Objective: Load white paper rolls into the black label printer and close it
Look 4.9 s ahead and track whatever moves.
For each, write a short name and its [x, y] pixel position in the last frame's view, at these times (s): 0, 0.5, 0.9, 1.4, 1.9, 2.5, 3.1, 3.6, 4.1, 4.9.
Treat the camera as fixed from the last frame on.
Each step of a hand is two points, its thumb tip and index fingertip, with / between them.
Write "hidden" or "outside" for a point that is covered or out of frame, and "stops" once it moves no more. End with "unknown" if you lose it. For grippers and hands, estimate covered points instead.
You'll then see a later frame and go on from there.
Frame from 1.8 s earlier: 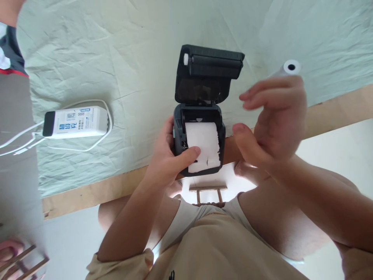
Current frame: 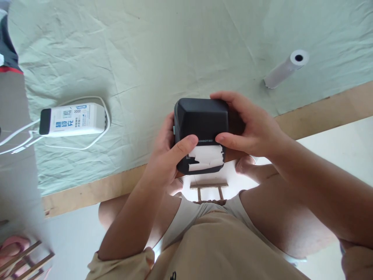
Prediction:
white paper roll with wide black core: [205, 157] [206, 156] [204, 156] [201, 129] [204, 130] [260, 90] [240, 94] stops
white paper roll with narrow core: [287, 68] [287, 68] [287, 68] [287, 68] [287, 68] [287, 68] [287, 68] [277, 67] [216, 115] [200, 138]
left hand: [206, 132]/[188, 112] [188, 118]/[189, 112] [177, 114]/[184, 116] [164, 106]/[189, 110] [190, 120]/[192, 115] [186, 120]/[187, 113] [187, 120]/[187, 115] [182, 120]/[186, 114] [189, 119]/[188, 113] [195, 127]/[189, 114]
right hand: [211, 139]/[202, 103] [212, 138]/[203, 102] [214, 142]/[204, 101] [234, 94]/[252, 98] [210, 130]/[206, 123] [232, 97]/[248, 94] [284, 71]/[294, 30] [262, 87]/[264, 55] [214, 121]/[230, 97] [210, 149]/[211, 165]

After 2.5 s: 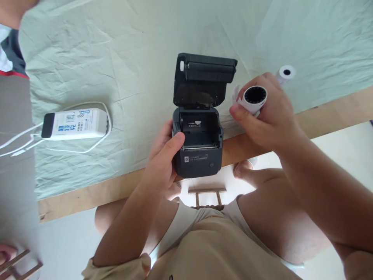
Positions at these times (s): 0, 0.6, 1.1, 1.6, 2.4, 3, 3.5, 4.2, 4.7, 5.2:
white paper roll with wide black core: [252, 101] [234, 104] stops
white paper roll with narrow core: [283, 76] [283, 76] [268, 81] [211, 124] [197, 144] [201, 159] [201, 159] [201, 160] [200, 138] [205, 135]
left hand: [185, 126]/[186, 120] [185, 127]/[186, 122] [181, 127]/[185, 120] [187, 126]/[187, 120] [192, 133]/[187, 121] [203, 150]/[187, 117] [193, 132]/[190, 122] [173, 117]/[182, 127] [176, 116]/[184, 123] [183, 123]/[190, 122]
right hand: [227, 106]/[242, 104] [274, 83]/[282, 49] [256, 96]/[257, 68] [210, 128]/[225, 107] [207, 154]/[207, 170] [228, 129]/[241, 136] [204, 137]/[241, 143] [210, 146]/[242, 138] [223, 100]/[261, 118] [215, 140]/[212, 126]

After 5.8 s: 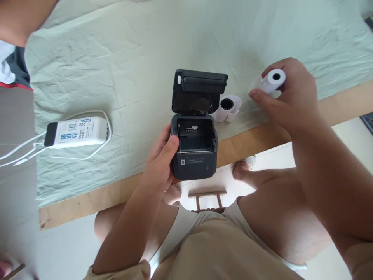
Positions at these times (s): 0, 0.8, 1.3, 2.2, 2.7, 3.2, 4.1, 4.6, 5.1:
white paper roll with wide black core: [225, 109] [228, 107] [206, 127] [199, 143] [200, 161] [198, 161] [194, 142] [195, 140] [250, 96]
white paper roll with narrow core: [269, 82] [260, 87] stops
left hand: [178, 129]/[185, 125] [176, 129]/[185, 127] [181, 127]/[188, 125] [199, 145]/[183, 120] [200, 152]/[183, 122] [192, 136]/[187, 125] [176, 125]/[178, 137] [174, 127]/[183, 139] [167, 125]/[182, 132]
right hand: [248, 94]/[258, 82] [222, 116]/[221, 93] [208, 131]/[201, 124] [221, 129]/[222, 124] [215, 128]/[209, 104] [201, 141]/[196, 114] [217, 118]/[219, 118] [198, 139]/[195, 132] [243, 77]/[236, 80]

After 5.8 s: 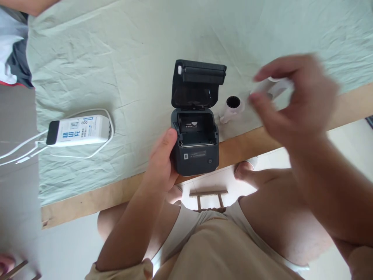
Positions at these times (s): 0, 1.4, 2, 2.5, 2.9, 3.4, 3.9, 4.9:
white paper roll with narrow core: [271, 88] [195, 143] [202, 161] [200, 160] [202, 162] [205, 162] [210, 172] [206, 166]
left hand: [175, 124]/[187, 129] [188, 130]/[186, 130] [202, 146]/[185, 123] [193, 134]/[187, 123] [196, 134]/[189, 125] [194, 136]/[193, 128] [191, 135]/[194, 139] [184, 133]/[188, 133]
right hand: [247, 96]/[251, 79] [203, 149]/[208, 160] [233, 124]/[256, 142] [200, 144]/[238, 153] [199, 140]/[232, 157] [208, 129]/[228, 154] [207, 135]/[229, 154] [210, 140]/[233, 154]

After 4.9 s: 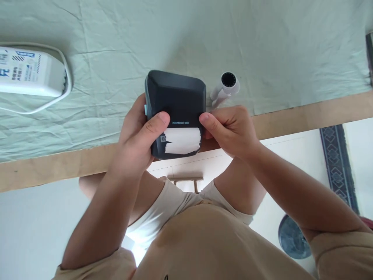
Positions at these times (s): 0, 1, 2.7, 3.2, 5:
black label printer: [176, 113] [175, 121] stops
white paper roll with wide black core: [225, 88] [225, 88] [225, 88] [225, 88] [182, 124]
white paper roll with narrow core: [182, 141] [178, 142] hidden [269, 73] hidden
left hand: [163, 99]/[169, 104] [145, 94]/[158, 111] [142, 82]/[169, 99] [143, 88]/[163, 102] [182, 128]/[173, 105]
right hand: [193, 114]/[214, 139] [197, 120]/[220, 136] unknown

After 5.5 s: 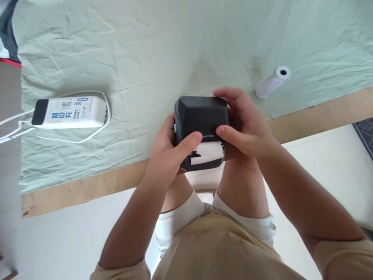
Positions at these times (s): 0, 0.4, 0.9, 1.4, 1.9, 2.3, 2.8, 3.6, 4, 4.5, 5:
white paper roll with wide black core: [207, 152] [205, 148] [205, 148] [203, 128] [210, 120] [273, 94] [241, 99] stops
white paper roll with narrow core: [273, 82] [273, 82] [273, 82] [273, 82] [273, 82] [273, 82] [273, 82] [233, 100] [211, 110] [202, 127] [205, 139]
left hand: [203, 128]/[193, 115] [176, 111]/[188, 122] [183, 115]/[187, 123] [180, 111]/[192, 117] [181, 113]/[191, 124] [177, 111]/[192, 122] [175, 112]/[192, 120] [181, 114]/[194, 119] [190, 116]/[197, 118] [190, 117]/[196, 120] [206, 142]/[187, 108]
right hand: [211, 127]/[209, 98] [214, 122]/[208, 97] [214, 136]/[222, 102] [220, 105]/[219, 109] [218, 124]/[208, 105] [244, 96]/[255, 98] [255, 99]/[267, 70] unknown

